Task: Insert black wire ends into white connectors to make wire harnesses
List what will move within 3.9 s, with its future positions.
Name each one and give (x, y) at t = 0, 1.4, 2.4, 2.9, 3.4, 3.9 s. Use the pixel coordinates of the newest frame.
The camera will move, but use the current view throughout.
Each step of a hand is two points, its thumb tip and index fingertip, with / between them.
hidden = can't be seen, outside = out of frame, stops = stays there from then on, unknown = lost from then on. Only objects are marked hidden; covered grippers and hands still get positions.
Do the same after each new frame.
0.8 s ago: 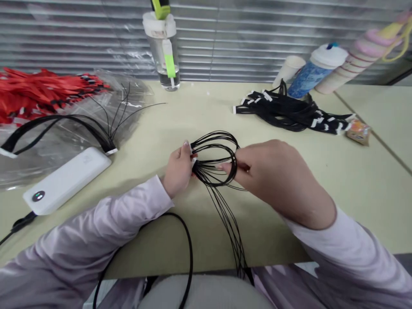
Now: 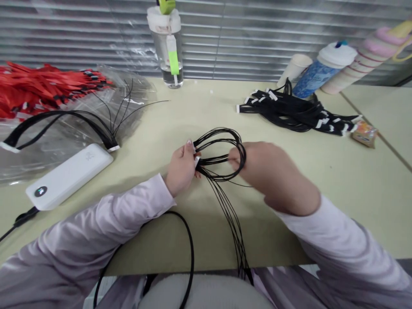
black wire harness with white connectors: (218, 161) (224, 176) (222, 176) (224, 177) (221, 182) (225, 181)
left hand: (193, 139)/(198, 155) (203, 144)/(203, 161) (200, 143)/(201, 161) (203, 144)/(202, 163) (208, 149)/(203, 168) (207, 147)/(204, 167)
right hand: (239, 157)/(241, 166) (224, 152)/(227, 159) (226, 157)/(219, 159) (222, 160)/(223, 162) (222, 161)/(223, 165) (220, 160)/(222, 160)

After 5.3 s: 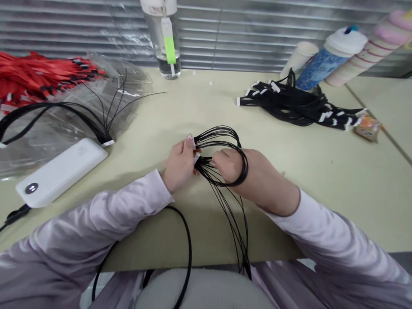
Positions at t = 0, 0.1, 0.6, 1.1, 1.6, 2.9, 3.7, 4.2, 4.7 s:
black wire harness with white connectors: (216, 165) (217, 165) (218, 163) (222, 162) (223, 173) (217, 161) (217, 159) (222, 163) (222, 173)
left hand: (192, 134)/(198, 153) (193, 135)/(198, 153) (193, 134)/(198, 152) (196, 135)/(200, 154) (201, 143)/(202, 162) (191, 134)/(197, 152) (191, 132)/(197, 150) (196, 135)/(200, 154) (202, 140)/(201, 159)
right hand: (225, 165)/(221, 169) (231, 162)/(226, 167) (229, 169)/(226, 174) (302, 101)/(292, 77) (221, 150)/(223, 155) (221, 166)/(244, 173) (227, 170)/(222, 174) (307, 92)/(301, 60) (220, 151)/(219, 153)

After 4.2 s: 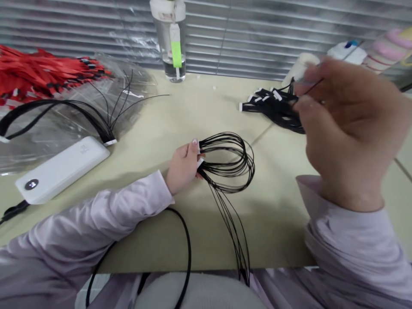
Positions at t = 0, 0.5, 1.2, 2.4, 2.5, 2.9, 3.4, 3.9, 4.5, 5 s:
black wire harness with white connectors: (225, 167) (224, 177) (223, 179) (224, 166) (223, 166) (225, 168) (228, 168) (229, 184) (227, 186) (225, 187)
left hand: (199, 138)/(202, 157) (205, 144)/(204, 162) (207, 143)/(202, 165) (203, 140)/(205, 157) (205, 142)/(204, 159) (201, 144)/(202, 160) (203, 142)/(203, 161) (211, 154)/(207, 172) stops
right hand: (312, 103)/(307, 72) (223, 154)/(222, 157) (219, 160)/(216, 160) (224, 175)/(241, 187) (219, 178)/(228, 189) (211, 175)/(224, 188) (266, 154)/(262, 153) (239, 159)/(235, 151) (227, 167)/(226, 173) (224, 165)/(223, 171)

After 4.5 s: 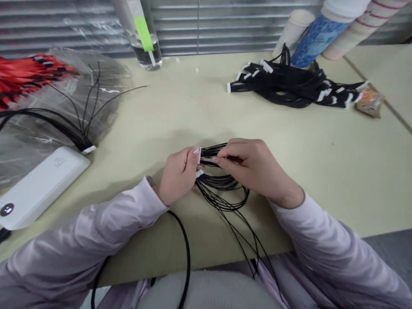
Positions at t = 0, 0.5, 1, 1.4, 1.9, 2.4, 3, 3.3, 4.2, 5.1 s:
black wire harness with white connectors: (220, 180) (218, 181) (216, 164) (216, 159) (216, 159) (219, 159) (220, 180) (220, 182) (218, 186) (218, 161)
left hand: (199, 149)/(196, 168) (199, 148)/(196, 167) (185, 134)/(189, 155) (184, 135)/(189, 156) (183, 135)/(188, 156) (185, 133)/(189, 155) (196, 144)/(194, 165) (196, 145)/(194, 167) (202, 149)/(195, 170) (188, 135)/(192, 156)
right hand: (217, 160)/(217, 165) (214, 157)/(215, 164) (224, 178)/(253, 187) (202, 173)/(217, 184) (204, 169)/(212, 183) (282, 129)/(274, 120) (222, 159)/(220, 162) (222, 162)/(220, 166) (215, 163)/(213, 165) (207, 172)/(219, 188)

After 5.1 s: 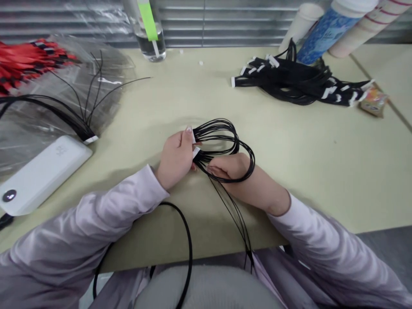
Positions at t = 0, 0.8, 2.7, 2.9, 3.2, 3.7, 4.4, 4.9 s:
black wire harness with white connectors: (221, 154) (224, 166) (217, 149) (217, 149) (216, 144) (208, 136) (222, 170) (223, 172)
left hand: (192, 128)/(195, 149) (200, 137)/(200, 158) (180, 121)/(190, 139) (180, 121)/(190, 140) (177, 116)/(188, 135) (172, 116)/(182, 130) (199, 134)/(196, 157) (202, 136)/(197, 158)

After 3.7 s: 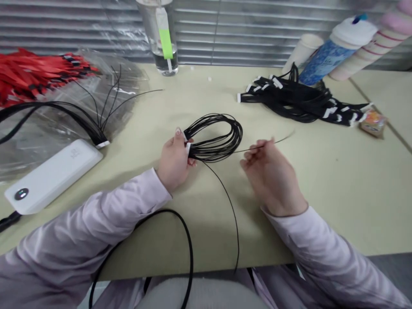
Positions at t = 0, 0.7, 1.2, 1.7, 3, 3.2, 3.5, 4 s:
black wire harness with white connectors: (214, 148) (227, 182) (228, 184) (225, 188) (228, 174) (228, 179) (226, 183) (227, 183)
left hand: (181, 127)/(190, 141) (206, 146)/(202, 167) (209, 148)/(203, 168) (211, 153)/(203, 172) (200, 143)/(200, 163) (205, 148)/(206, 167) (209, 152)/(205, 170) (210, 152)/(203, 171)
right hand: (275, 135)/(257, 142) (234, 163)/(233, 167) (234, 167)/(228, 171) (229, 167)/(224, 172) (251, 157)/(263, 121) (236, 161)/(235, 164) (229, 163)/(229, 170) (228, 163)/(228, 171)

